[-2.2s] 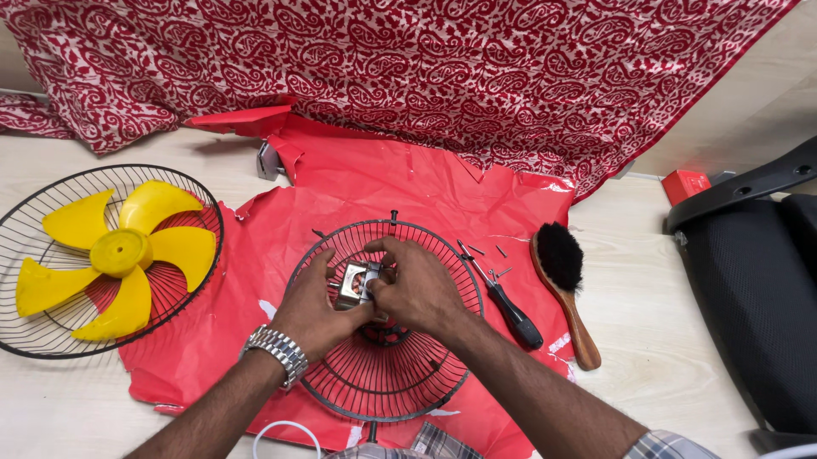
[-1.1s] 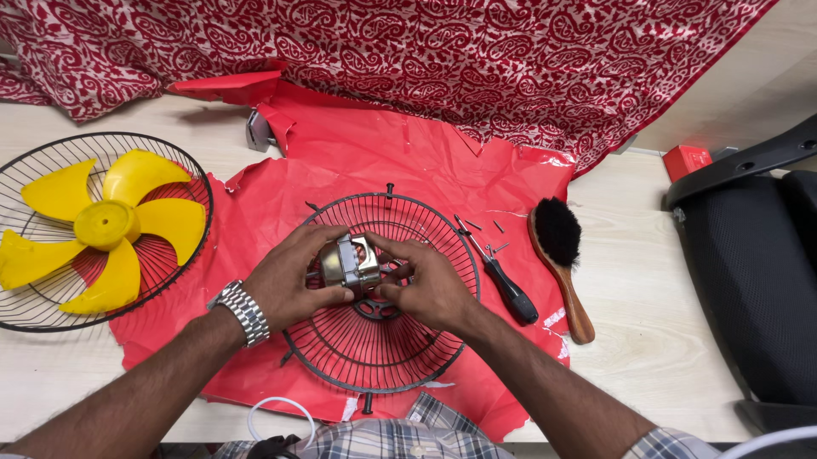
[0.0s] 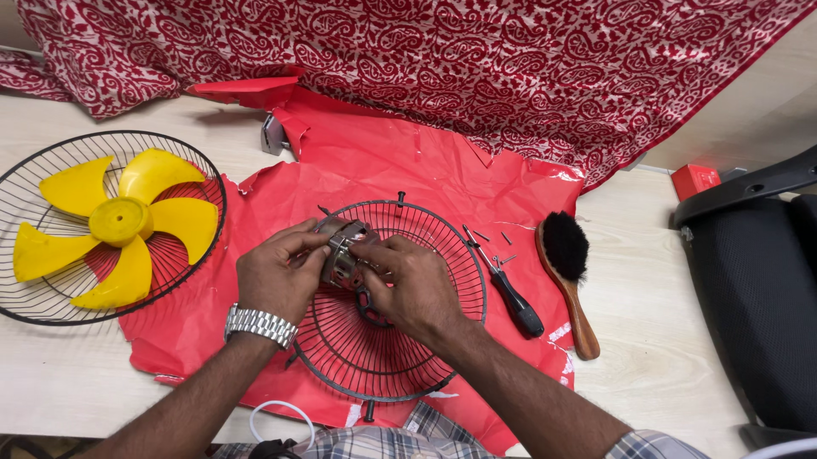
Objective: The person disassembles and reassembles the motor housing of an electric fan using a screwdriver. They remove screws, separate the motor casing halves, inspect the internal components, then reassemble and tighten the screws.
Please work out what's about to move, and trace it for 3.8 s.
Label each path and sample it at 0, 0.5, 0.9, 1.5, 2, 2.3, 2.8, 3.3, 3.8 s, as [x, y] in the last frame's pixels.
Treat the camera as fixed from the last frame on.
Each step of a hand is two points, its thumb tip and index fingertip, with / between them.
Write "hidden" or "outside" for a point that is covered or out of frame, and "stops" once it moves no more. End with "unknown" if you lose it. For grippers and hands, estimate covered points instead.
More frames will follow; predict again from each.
right hand: [368, 272]/[360, 247] [353, 276]/[349, 243] [357, 272]/[353, 234] [362, 272]/[353, 234] [363, 270]/[356, 232] stops

